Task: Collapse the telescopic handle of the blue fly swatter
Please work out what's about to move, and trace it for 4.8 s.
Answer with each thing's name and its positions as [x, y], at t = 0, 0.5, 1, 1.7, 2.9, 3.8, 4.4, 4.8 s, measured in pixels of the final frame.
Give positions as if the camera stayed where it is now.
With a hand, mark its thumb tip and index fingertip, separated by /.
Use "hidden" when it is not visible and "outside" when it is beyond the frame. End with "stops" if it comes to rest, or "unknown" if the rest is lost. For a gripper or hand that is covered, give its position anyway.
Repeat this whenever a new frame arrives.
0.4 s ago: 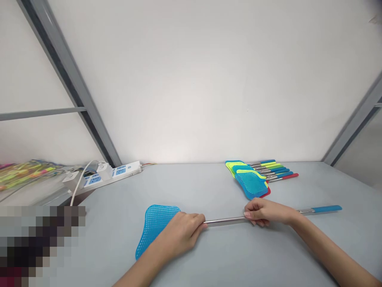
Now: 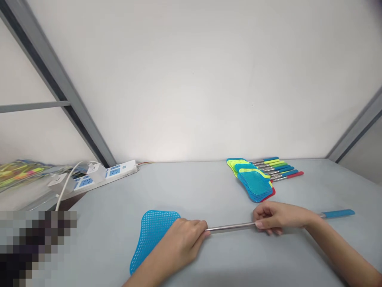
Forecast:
blue telescopic fly swatter: [234, 226] [233, 219] [230, 218] [231, 216] [232, 219] [233, 215] [224, 198] [223, 195]
left hand: [208, 231]/[201, 241] [205, 227]/[200, 238] [204, 220]/[200, 233] [198, 214]/[197, 221] [203, 218]/[199, 226] [201, 218]/[206, 223] [210, 199]/[207, 204] [212, 199]/[213, 204]
right hand: [258, 225]/[263, 230] [259, 214]/[259, 217] [256, 205]/[258, 216] [247, 217]/[256, 227] [247, 220]/[253, 233] [244, 213]/[254, 226] [230, 196]/[234, 206] [225, 191]/[234, 202]

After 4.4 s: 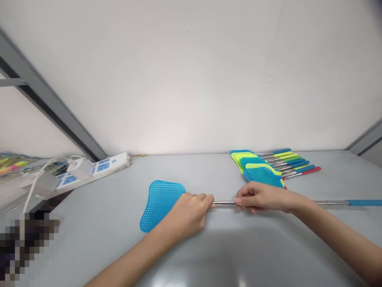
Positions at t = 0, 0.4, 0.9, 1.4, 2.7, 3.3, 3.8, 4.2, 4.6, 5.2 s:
blue telescopic fly swatter: [228, 203] [227, 202] [227, 203] [225, 202] [230, 206] [228, 195] [227, 206] [220, 203] stops
right hand: [237, 204]/[240, 214] [230, 198]/[242, 211] [230, 199]/[235, 215] [233, 201]/[234, 214] [244, 210]/[248, 213] [234, 193]/[243, 203] [232, 206]/[242, 214] [226, 204]/[231, 213] [229, 200]/[237, 212] [227, 201]/[233, 216]

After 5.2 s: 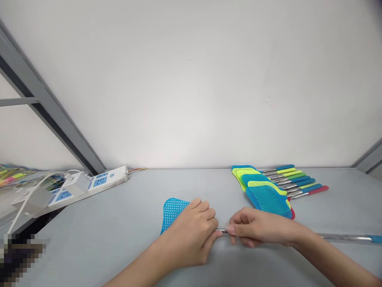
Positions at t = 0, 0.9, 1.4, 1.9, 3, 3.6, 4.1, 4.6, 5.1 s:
blue telescopic fly swatter: [223, 230] [231, 242] [235, 214] [236, 221] [232, 221] [233, 221] [233, 222] [240, 210] [241, 209]
left hand: [218, 232]/[210, 240] [223, 245]/[214, 250] [207, 220]/[197, 230] [208, 221]/[200, 231] [214, 222]/[207, 232] [215, 221]/[207, 230] [218, 223]/[207, 230] [209, 213]/[198, 221] [207, 212]/[197, 223]
right hand: [230, 228]/[237, 246] [233, 238]/[244, 259] [249, 218]/[249, 225] [248, 218]/[254, 234] [238, 221]/[249, 236] [241, 221]/[252, 235] [242, 221]/[249, 238] [260, 210]/[272, 220] [261, 210]/[272, 220]

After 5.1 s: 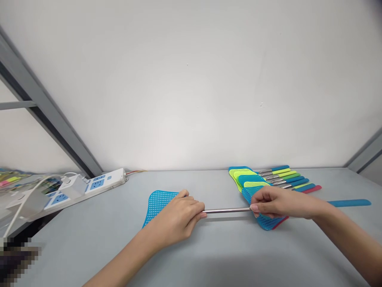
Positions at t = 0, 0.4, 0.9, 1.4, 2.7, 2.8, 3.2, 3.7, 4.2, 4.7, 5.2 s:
blue telescopic fly swatter: [236, 210] [234, 210] [233, 209] [231, 203] [231, 197] [230, 198] [226, 198] [221, 200] [220, 202] [223, 205] [231, 210]
left hand: [204, 213]/[193, 224] [202, 213]/[191, 223] [200, 212]/[191, 223] [193, 206]/[184, 216] [189, 202]/[179, 213] [189, 202]/[179, 213] [185, 201]/[178, 212] [187, 202]/[178, 211] [190, 204]/[177, 215] [191, 208]/[184, 219] [191, 213]/[191, 222]
right hand: [255, 210]/[265, 220] [249, 208]/[258, 220] [257, 209]/[266, 219] [276, 202]/[273, 205] [279, 190]/[293, 196] [277, 192]/[295, 197] [269, 191]/[288, 201] [264, 193]/[281, 208] [263, 201]/[267, 212] [257, 200]/[272, 214] [263, 203]/[280, 216]

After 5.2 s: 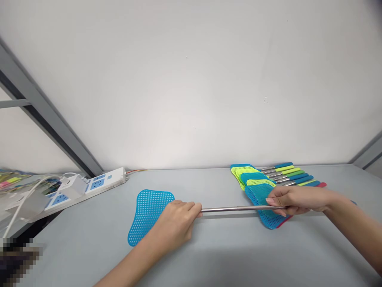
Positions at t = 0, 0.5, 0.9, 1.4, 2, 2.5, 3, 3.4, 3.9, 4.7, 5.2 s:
blue telescopic fly swatter: [234, 209] [227, 217] [227, 228] [230, 233] [231, 245] [230, 241] [232, 245] [228, 237] [229, 223] [232, 237] [226, 231]
left hand: [192, 213]/[193, 221] [209, 223]/[199, 231] [216, 231]/[209, 242] [217, 239]/[213, 248] [218, 250]/[218, 256] [220, 242]/[215, 261] [217, 247]/[219, 256] [219, 240]/[214, 249] [210, 223]/[198, 234] [215, 233]/[210, 244] [215, 230]/[209, 236]
right hand: [267, 201]/[285, 215] [251, 213]/[259, 225] [240, 223]/[245, 237] [238, 227]/[252, 243] [237, 238]/[252, 258] [240, 244]/[247, 254] [237, 244]/[249, 255] [232, 233]/[240, 253] [240, 222]/[250, 241] [245, 242]/[252, 251] [237, 233]/[236, 237]

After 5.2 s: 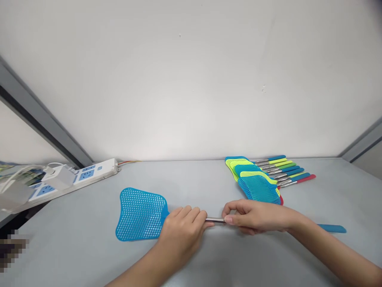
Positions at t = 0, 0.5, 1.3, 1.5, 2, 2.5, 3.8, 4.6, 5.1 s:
blue telescopic fly swatter: [218, 220] [221, 210] [221, 219] [223, 224] [224, 231] [221, 224] [224, 214] [225, 228] [223, 230]
left hand: [207, 220]/[201, 226] [205, 214]/[193, 220] [205, 221]/[195, 234] [206, 227]/[200, 238] [211, 235]/[205, 244] [211, 224]/[202, 235] [205, 220]/[194, 228] [205, 228]/[198, 238] [208, 232]/[199, 241]
right hand: [228, 222]/[228, 226] [233, 212]/[237, 222] [231, 217]/[238, 231] [233, 224]/[243, 236] [233, 230]/[239, 245] [230, 230]/[234, 237] [235, 214]/[240, 224] [235, 229]/[245, 236] [231, 228]/[238, 244]

